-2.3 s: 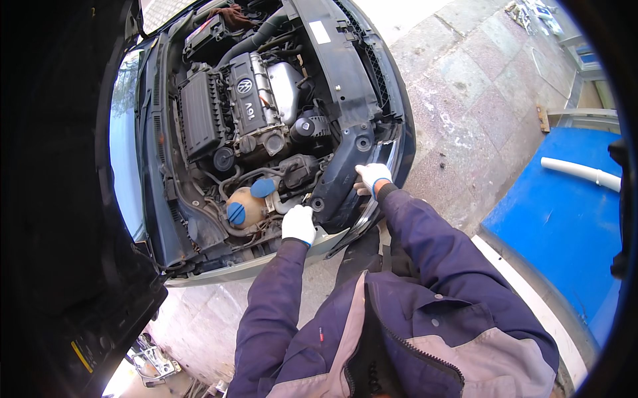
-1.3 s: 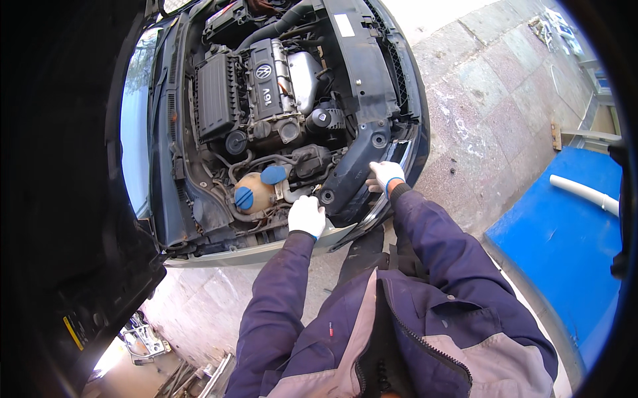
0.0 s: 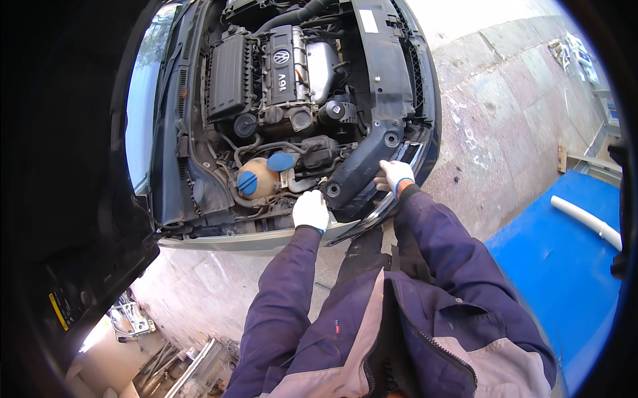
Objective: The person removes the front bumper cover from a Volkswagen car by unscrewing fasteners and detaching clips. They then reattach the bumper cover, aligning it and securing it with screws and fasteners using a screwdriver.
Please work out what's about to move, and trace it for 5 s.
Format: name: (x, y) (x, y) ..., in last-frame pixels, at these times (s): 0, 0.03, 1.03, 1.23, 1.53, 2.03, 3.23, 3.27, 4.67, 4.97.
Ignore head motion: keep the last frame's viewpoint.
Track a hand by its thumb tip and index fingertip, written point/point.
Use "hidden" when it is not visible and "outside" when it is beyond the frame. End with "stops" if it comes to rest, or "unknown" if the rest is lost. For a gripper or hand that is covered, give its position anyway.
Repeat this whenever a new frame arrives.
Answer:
left hand: (320, 202)/(320, 201) (321, 202)/(321, 201) (327, 204)/(325, 202) (329, 202)/(327, 201) (327, 201)/(325, 202) (328, 205)/(329, 204) (332, 196)/(331, 196) (333, 197)/(332, 197) (330, 198)/(330, 198) (330, 203)/(330, 203)
right hand: (381, 160)/(380, 165) (381, 160)/(380, 165) (388, 160)/(387, 166) (388, 159)/(387, 165) (388, 159)/(387, 164) (389, 159)/(388, 163) (393, 158)/(392, 161) (393, 158)/(392, 161) (390, 158)/(390, 159) (349, 167)/(349, 163)

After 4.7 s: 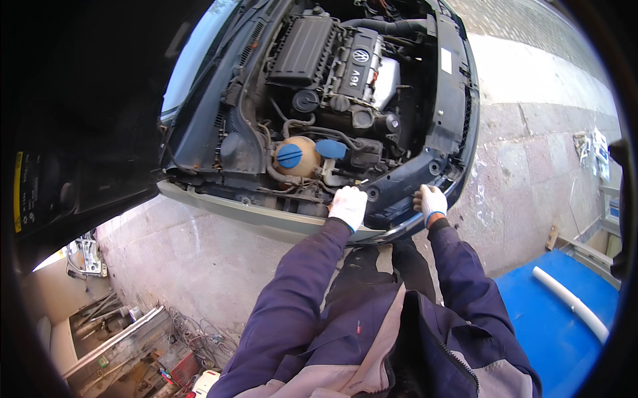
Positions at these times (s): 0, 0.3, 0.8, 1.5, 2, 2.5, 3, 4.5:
left hand: (360, 201)/(359, 202) (359, 206)/(358, 206) (334, 232)/(330, 225) (335, 238)/(331, 233) (349, 240)/(346, 234) (353, 247)/(349, 241) (352, 247)/(349, 239) (355, 214)/(354, 200)
right hand: (421, 185)/(419, 186) (393, 178)/(392, 175) (364, 183)/(366, 180) (359, 186)/(364, 183) (356, 185)/(362, 182) (358, 182)/(366, 179) (364, 185)/(374, 182) (355, 201)/(367, 198)

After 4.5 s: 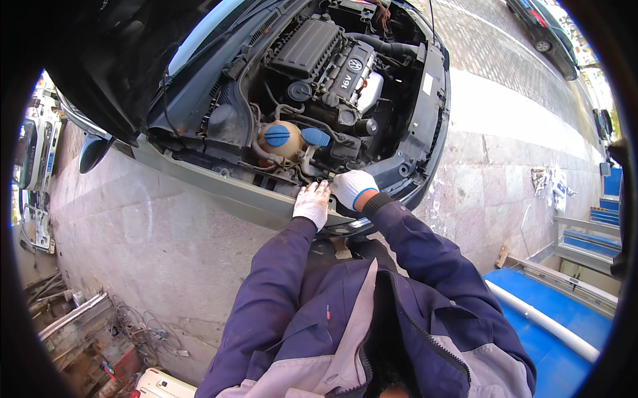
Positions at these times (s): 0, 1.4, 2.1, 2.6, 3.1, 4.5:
left hand: (326, 202)/(326, 190) (327, 191)/(325, 190) (334, 189)/(334, 190) (337, 189)/(337, 189) stops

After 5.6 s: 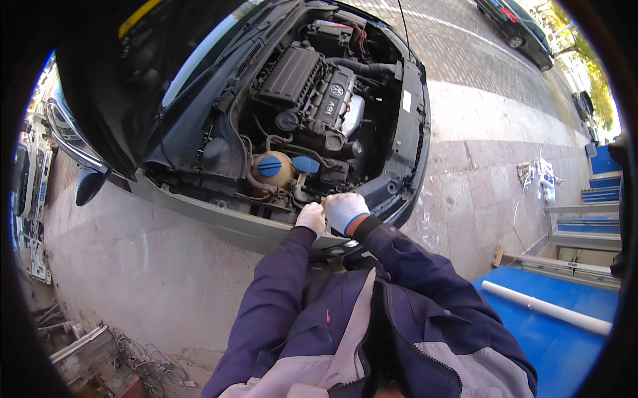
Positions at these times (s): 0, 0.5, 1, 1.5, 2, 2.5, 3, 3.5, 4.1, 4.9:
thin metal-shaft screwdriver: (322, 201) (395, 242) (411, 247) (425, 196) (409, 177) (405, 176) stops
left hand: (322, 213)/(322, 214) (314, 207)/(313, 200) (352, 216)/(346, 187) (363, 213)/(357, 182) (362, 216)/(356, 183) (364, 215)/(358, 182) (366, 215)/(360, 182) stops
right hand: (331, 210)/(335, 209) (406, 246)/(406, 250) (420, 252)/(419, 252) (433, 200)/(432, 200) (416, 182)/(415, 181) (411, 178)/(412, 178) (413, 183)/(411, 180) (412, 183)/(410, 181) (410, 182)/(408, 179) (409, 175)/(408, 175)

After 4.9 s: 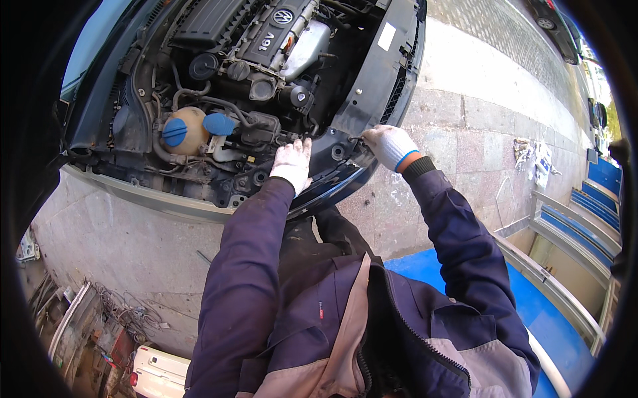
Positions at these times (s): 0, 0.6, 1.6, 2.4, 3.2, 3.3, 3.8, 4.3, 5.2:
left hand: (308, 180)/(306, 137) (308, 180)/(306, 138) (355, 143)/(352, 134) (353, 147)/(353, 135) (358, 143)/(354, 129) (365, 148)/(362, 128) (364, 144)/(366, 142) (360, 140)/(362, 136) (364, 130)/(363, 130)
right hand: (367, 140)/(366, 137) (369, 156)/(368, 153) (366, 144)/(360, 136) (356, 143)/(359, 140) (364, 134)/(369, 143) (367, 133)/(365, 140) (365, 143)/(378, 146) (366, 141)/(368, 137) (366, 131)/(378, 129)

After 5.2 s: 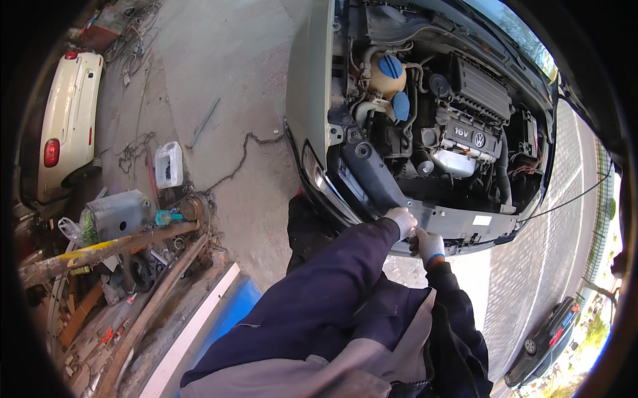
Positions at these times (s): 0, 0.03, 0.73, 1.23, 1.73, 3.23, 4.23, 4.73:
thin metal-shaft screwdriver: hidden hidden (431, 224) (418, 233) (430, 226) (412, 228) (408, 227) (411, 235)
left hand: (408, 228)/(406, 228) (407, 228)/(406, 228) (408, 225)/(408, 226) (408, 228)/(408, 226) (408, 228)/(407, 226) (405, 229)/(403, 227) (385, 199)/(385, 189) (378, 167)/(367, 157)
right hand: (416, 230)/(418, 239) (416, 228)/(415, 238) (428, 226)/(431, 227) (419, 233)/(422, 236) (428, 226)/(429, 229) (412, 227)/(417, 238) (413, 228)/(412, 239) (417, 241)/(412, 252)

